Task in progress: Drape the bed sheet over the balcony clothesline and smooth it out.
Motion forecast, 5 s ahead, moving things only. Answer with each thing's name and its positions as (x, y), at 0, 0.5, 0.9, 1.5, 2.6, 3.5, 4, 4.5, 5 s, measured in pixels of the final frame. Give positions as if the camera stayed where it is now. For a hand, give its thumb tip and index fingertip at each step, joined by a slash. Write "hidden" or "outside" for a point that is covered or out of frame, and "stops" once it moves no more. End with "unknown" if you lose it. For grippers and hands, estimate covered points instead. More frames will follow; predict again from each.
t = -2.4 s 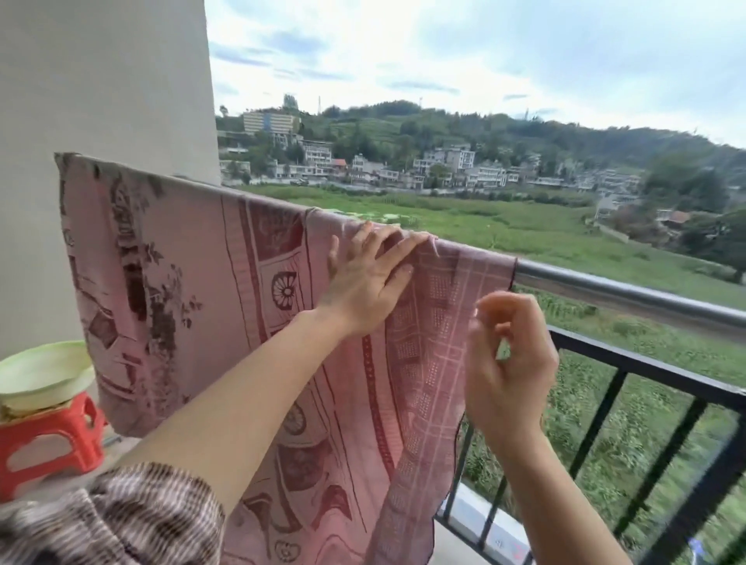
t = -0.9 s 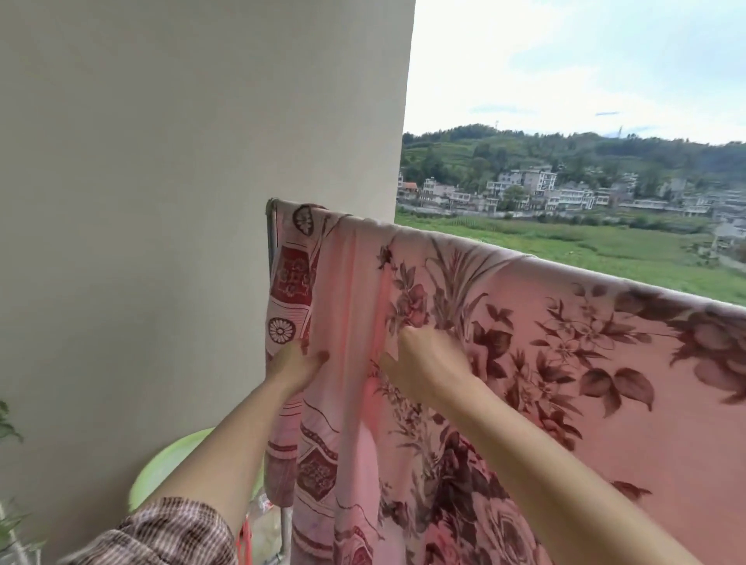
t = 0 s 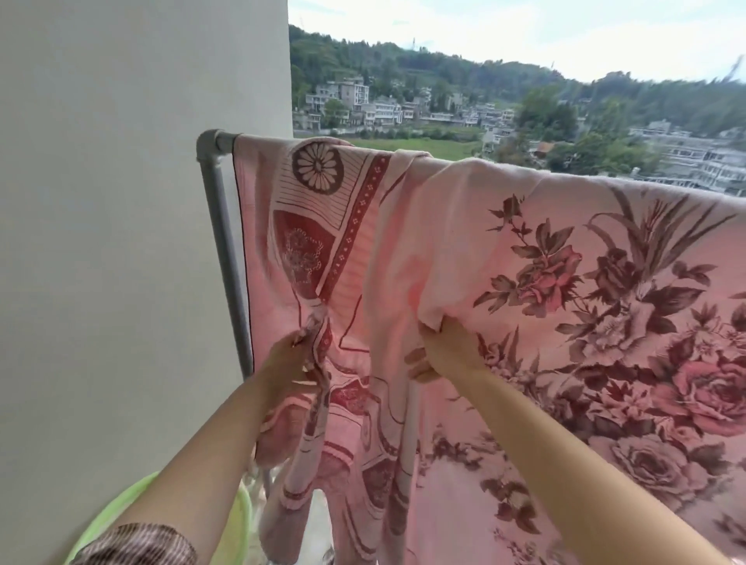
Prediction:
pink floral bed sheet: (513, 338) (486, 309) (533, 178) (485, 266) (449, 269) (417, 253) (455, 258) (584, 329) (666, 341)
left hand: (312, 344)/(321, 347) (327, 84)/(341, 67) outside (303, 86)/(308, 91) (335, 126)/(284, 86) (293, 130)/(304, 135) (319, 140)/(304, 115) (552, 153)/(500, 125) (535, 110)/(534, 122)
right hand: (420, 321)/(418, 335) (510, 126)/(514, 144) (587, 6)/(574, 36) (381, 146)/(397, 148) (401, 127)/(406, 157) (446, 50)/(442, 73) (418, 148)/(427, 160) (637, 189)/(634, 182) outside

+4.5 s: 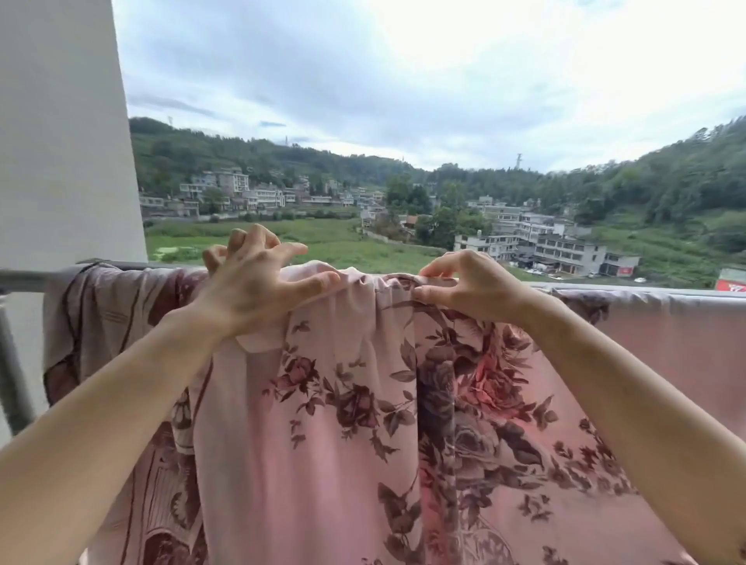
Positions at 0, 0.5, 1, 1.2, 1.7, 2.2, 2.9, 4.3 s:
pink floral bed sheet: (396, 419) (459, 413) (474, 377) (491, 384) (664, 416) outside outside outside
left hand: (338, 277)/(308, 248) (330, 238)/(335, 244) (383, 280)/(355, 293) (429, 247)/(420, 259) (663, 301)/(640, 310) (712, 208)/(678, 218) outside outside
right hand: (417, 291)/(419, 282) (517, 242)/(512, 259) (488, 305)/(491, 317) (515, 265)/(516, 280) outside outside outside outside

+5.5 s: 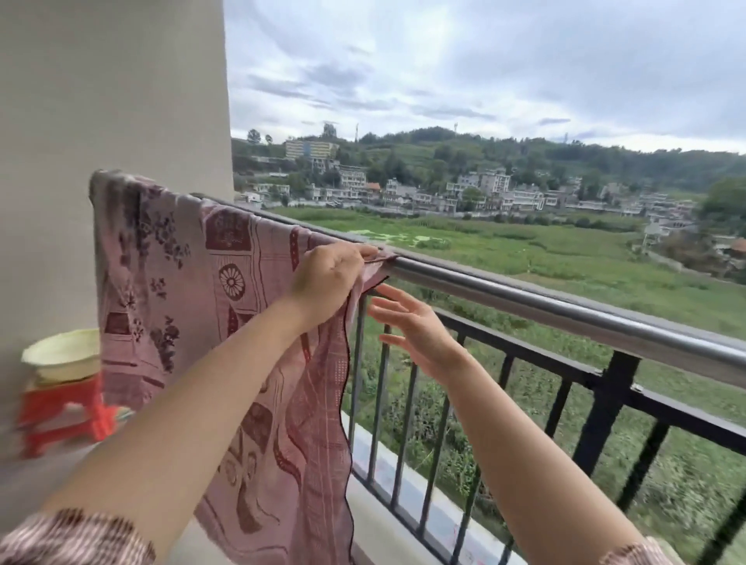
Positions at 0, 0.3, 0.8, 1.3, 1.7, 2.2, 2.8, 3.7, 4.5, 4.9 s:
pink floral bed sheet: (239, 320) (240, 335) (237, 320) (254, 319) (268, 349) (285, 387) (284, 380) (331, 402) (329, 359) (329, 359)
left hand: (361, 258)/(357, 290) (367, 264)/(348, 271) (314, 245)/(302, 260) (229, 299)/(235, 301) (309, 225)/(319, 218) (367, 332)/(360, 303) (382, 268)/(373, 240) (437, 266)/(438, 258) (207, 297)/(211, 285) (35, 296)/(45, 293)
right hand: (366, 312)/(372, 286) (343, 278)/(341, 280) (392, 285)/(380, 294) (391, 337)/(389, 337) (438, 410)/(431, 410) (487, 481)/(480, 480) (416, 351)/(420, 348) (513, 437)/(522, 444) (266, 293)/(265, 275) (152, 294)/(155, 284)

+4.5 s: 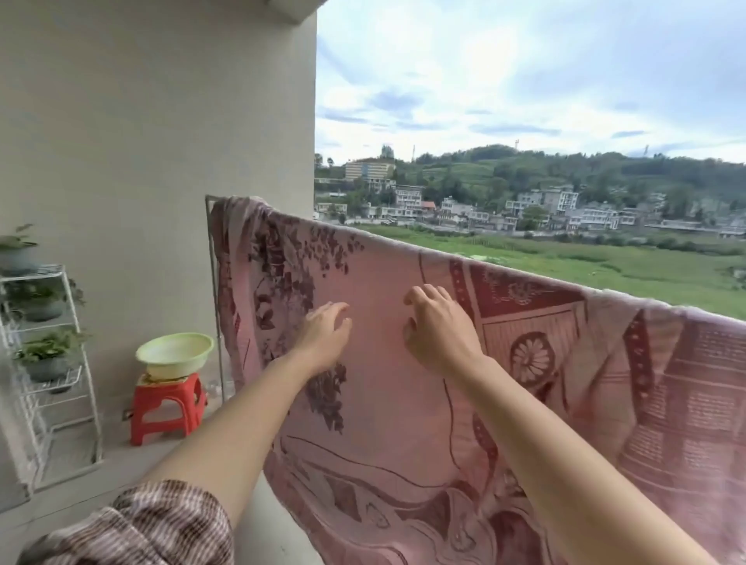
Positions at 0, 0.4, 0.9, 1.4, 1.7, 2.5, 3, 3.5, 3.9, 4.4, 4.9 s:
pink floral bed sheet: (408, 396) (408, 396) (408, 396) (248, 252) (242, 244) (224, 210) (269, 241) (225, 224) (225, 227) (250, 207) (250, 230)
left hand: (347, 317)/(346, 304) (191, 306)/(195, 304) (184, 266)/(187, 266) (195, 232)/(198, 233) (212, 223)/(208, 219) (205, 183)/(209, 194) (253, 208)/(258, 206) (234, 189)/(246, 194) (243, 198)/(244, 203) (272, 154)/(273, 163) (259, 185)/(265, 186)
right hand: (415, 317)/(410, 299) (284, 310)/(286, 300) (239, 254)/(241, 249) (224, 198)/(223, 193) (222, 197)/(233, 192) (253, 161)/(254, 165) (263, 197)/(279, 197) (247, 194)/(260, 200) (259, 208)/(261, 209) (294, 162)/(299, 164) (261, 191)/(265, 194)

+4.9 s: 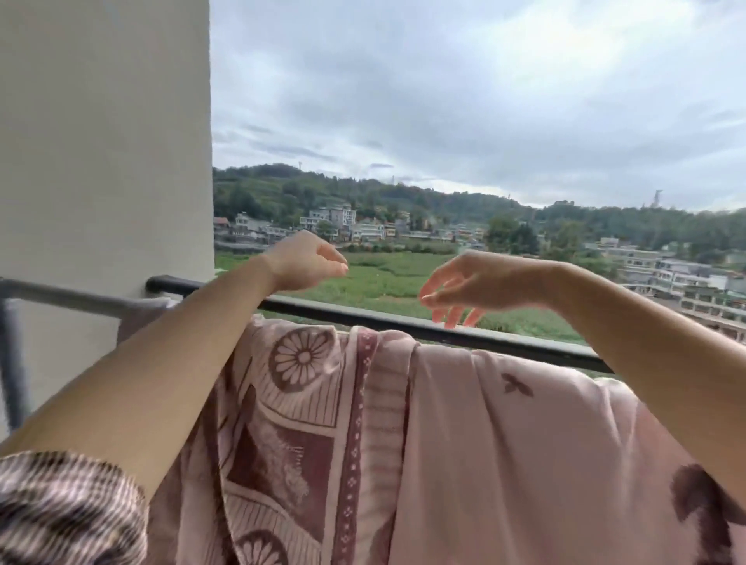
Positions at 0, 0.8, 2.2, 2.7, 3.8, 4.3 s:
pink floral bed sheet: (431, 448) (234, 537) (86, 410) (49, 416) (130, 477) (176, 554)
left hand: (347, 267)/(350, 267) (108, 420)/(119, 432) outside outside outside (49, 353)/(35, 301)
right hand: (424, 300)/(417, 303) (182, 323)/(197, 337) (92, 285)/(118, 291) (64, 297)/(70, 301) (31, 315)/(50, 299) (159, 376)/(173, 328)

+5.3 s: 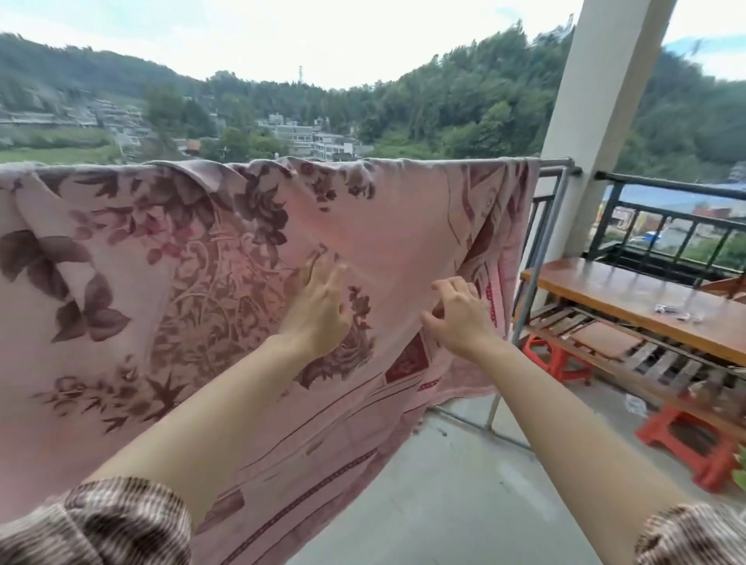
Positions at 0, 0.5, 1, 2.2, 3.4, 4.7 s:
pink floral bed sheet: (251, 315) (251, 315) (459, 245) (441, 277) (418, 289) (402, 292)
left hand: (339, 298)/(346, 257) (483, 249)/(489, 229) (526, 174)/(527, 151) (524, 159)/(509, 157) (548, 166)/(550, 167) (569, 166)/(580, 164)
right hand: (422, 308)/(433, 283) (517, 264)/(525, 255) (544, 180)/(548, 176) (589, 222)/(584, 227) (471, 203)/(458, 205) (498, 192)/(493, 196)

